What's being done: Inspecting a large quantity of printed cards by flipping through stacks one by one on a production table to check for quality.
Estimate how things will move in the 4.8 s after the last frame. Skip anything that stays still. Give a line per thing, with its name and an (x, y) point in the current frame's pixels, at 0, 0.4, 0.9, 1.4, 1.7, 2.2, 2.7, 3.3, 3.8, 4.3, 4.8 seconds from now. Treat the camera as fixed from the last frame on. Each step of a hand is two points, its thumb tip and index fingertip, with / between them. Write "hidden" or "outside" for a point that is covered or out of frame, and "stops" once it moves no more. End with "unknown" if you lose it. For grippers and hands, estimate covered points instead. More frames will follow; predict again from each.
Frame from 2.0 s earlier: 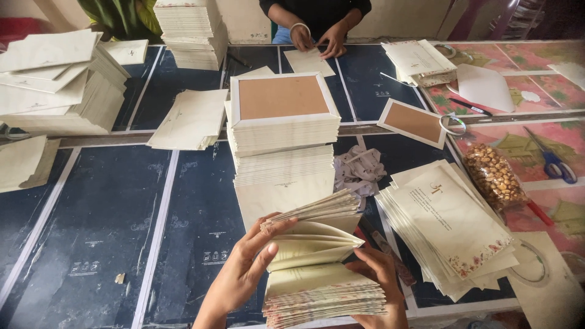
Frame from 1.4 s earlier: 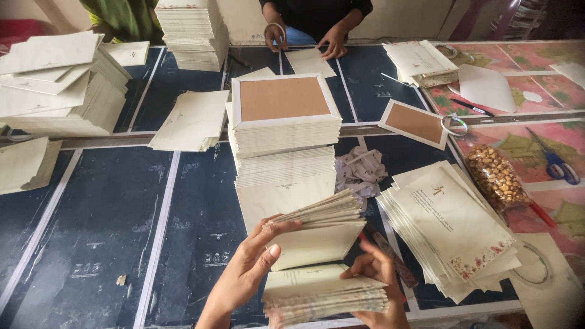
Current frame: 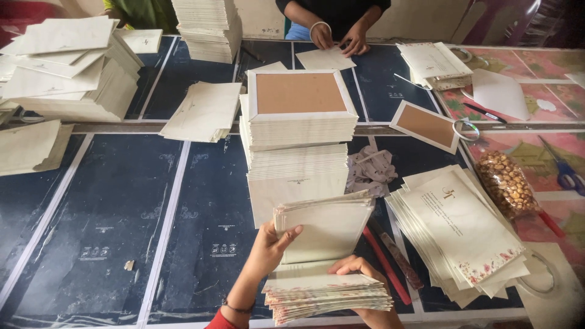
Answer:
thick stack of cream printed cards: (326, 292) (344, 273) (343, 274) (378, 268) (374, 273) (366, 277) (348, 263) (346, 260) (341, 268) (345, 257) (333, 272)
thin batch of cream printed cards: (323, 227) (272, 127) (302, 85) stops
left hand: (301, 229)/(309, 221) (240, 132)/(239, 119) (274, 68)/(256, 66) (410, 312)/(405, 192) outside/(384, 214) outside/(374, 226) (312, 245)/(333, 247) (301, 235)/(330, 236) (299, 224)/(323, 224) (306, 238)/(328, 236) (303, 223)/(320, 214)
right hand: (338, 290)/(340, 278) (349, 280)/(354, 269) (346, 280)/(353, 264) (349, 292)/(360, 246) (349, 295)/(369, 241) (349, 294)/(363, 250) (366, 284)/(402, 260) (363, 285)/(390, 256) (357, 317)/(368, 300) (359, 291)/(387, 250) (392, 320)/(392, 323)

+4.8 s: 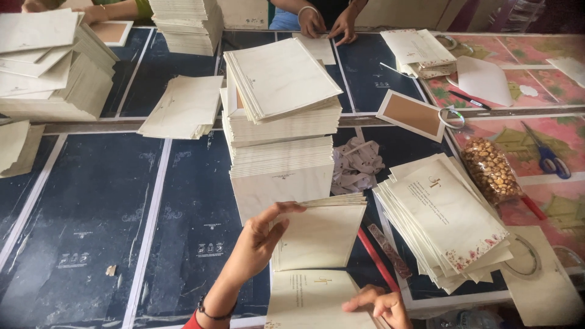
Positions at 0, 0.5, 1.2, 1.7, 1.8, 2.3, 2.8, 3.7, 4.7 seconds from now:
thick stack of cream printed cards: (318, 267) (330, 255) (336, 266) (330, 258) (335, 260) (332, 254) (329, 254) (331, 256) (308, 252)
left hand: (286, 220)/(302, 210) (275, 270)/(283, 212) (315, 292)/(288, 241) (313, 277)/(280, 222) (323, 274)/(296, 227) (319, 266)/(294, 213) (312, 264)/(312, 240) (310, 269)/(298, 218) (310, 272)/(282, 197)
right hand: (378, 311)/(379, 314) (346, 277)/(369, 240) (344, 281)/(353, 238) (369, 284)/(396, 208) (357, 292)/(367, 215) (349, 309)/(378, 218) (353, 287)/(367, 250) (366, 286)/(416, 215) (300, 316)/(298, 224)

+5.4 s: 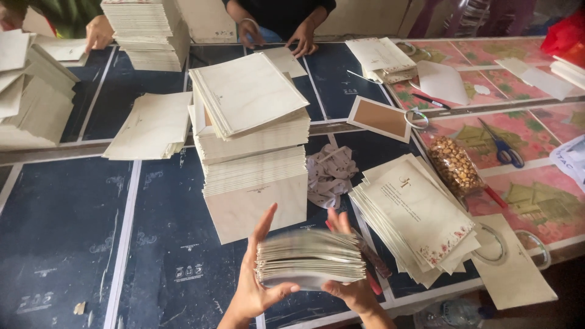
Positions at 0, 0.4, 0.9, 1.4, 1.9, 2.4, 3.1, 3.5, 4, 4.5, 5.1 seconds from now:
thick stack of cream printed cards: (310, 260) (310, 255) (296, 265) (297, 261) (296, 261) (294, 262) (297, 273) (296, 268) (301, 260) (302, 255) (302, 271)
small white paper strip: hidden hidden hidden hidden (322, 248) (316, 250) (329, 260) (337, 266) (342, 241) hidden hidden
left hand: (296, 287)/(271, 211) (296, 267)/(279, 228) (277, 282)/(252, 247) (284, 287)/(252, 247) (283, 289)/(273, 261) (282, 293)/(275, 263) (266, 253)/(274, 248) (269, 244)/(264, 243) (282, 259)/(274, 249) (278, 252)/(287, 251) (333, 240)/(321, 235)
right hand: (328, 285)/(345, 215) (327, 270)/(331, 227) (327, 293)/(321, 229) (327, 295)/(337, 213) (333, 301)/(364, 225) (305, 300)/(310, 257) (325, 313)/(319, 300) (328, 304)/(322, 292) (317, 296)/(331, 264) (312, 285)/(338, 247) (314, 276)/(333, 245)

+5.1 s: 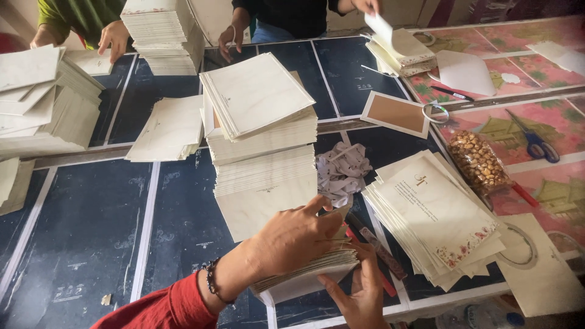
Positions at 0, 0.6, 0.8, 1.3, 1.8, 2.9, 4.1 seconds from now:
thick stack of cream printed cards: (309, 270) (311, 270) (311, 273) (310, 272) (309, 265) (307, 255) (308, 266)
small white paper strip: hidden hidden hidden hidden hidden (343, 273) (361, 236)
left hand: (340, 239)/(328, 234) (338, 241)/(334, 244) (342, 245)/(328, 246) (329, 241)/(319, 240) (335, 235)/(320, 237) (285, 287)/(286, 281) (285, 295)/(289, 287)
right hand: (322, 275)/(342, 244) (322, 275)/(338, 246) (323, 275)/(339, 246) (326, 273)/(334, 245) (327, 282)/(338, 273) (345, 270)/(334, 273) (390, 238)/(370, 237)

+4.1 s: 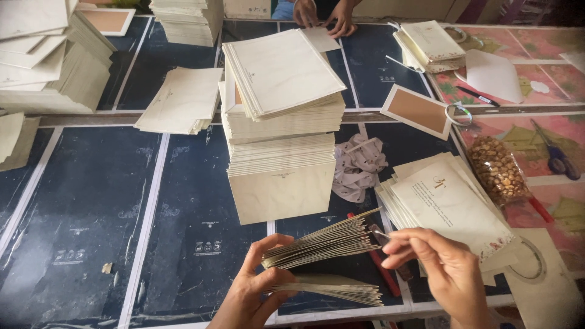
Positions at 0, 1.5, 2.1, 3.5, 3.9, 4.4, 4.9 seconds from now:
thick stack of cream printed cards: (322, 260) (323, 252) (324, 250) (322, 252) (325, 252) (335, 259) (335, 255)
small white paper strip: (381, 235) hidden hidden hidden (421, 257) hidden hidden
left hand: (295, 286)/(302, 279) (290, 278)/(285, 249) (290, 276)/(283, 249) (307, 273)/(277, 239) (308, 276)/(276, 234) (323, 286)/(287, 229) (318, 274)/(292, 234)
right hand: (413, 241)/(390, 237) (394, 274)/(393, 273) (395, 276)/(389, 269) (405, 283)/(360, 211) (432, 261)/(391, 192) (421, 268)/(380, 201) (408, 251)/(407, 244)

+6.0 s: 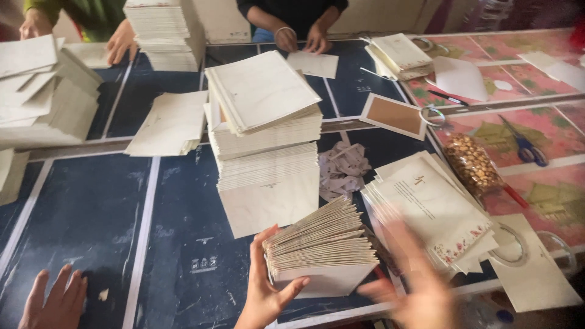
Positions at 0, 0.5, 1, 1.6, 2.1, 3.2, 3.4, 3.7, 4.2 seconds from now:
left hand: (307, 275)/(277, 228) (307, 275)/(278, 229) (304, 282)/(270, 237) (300, 287)/(271, 239) (302, 283)/(274, 236) (265, 264)/(279, 240) (264, 260)/(281, 238) (266, 253)/(283, 241) (267, 246)/(282, 238)

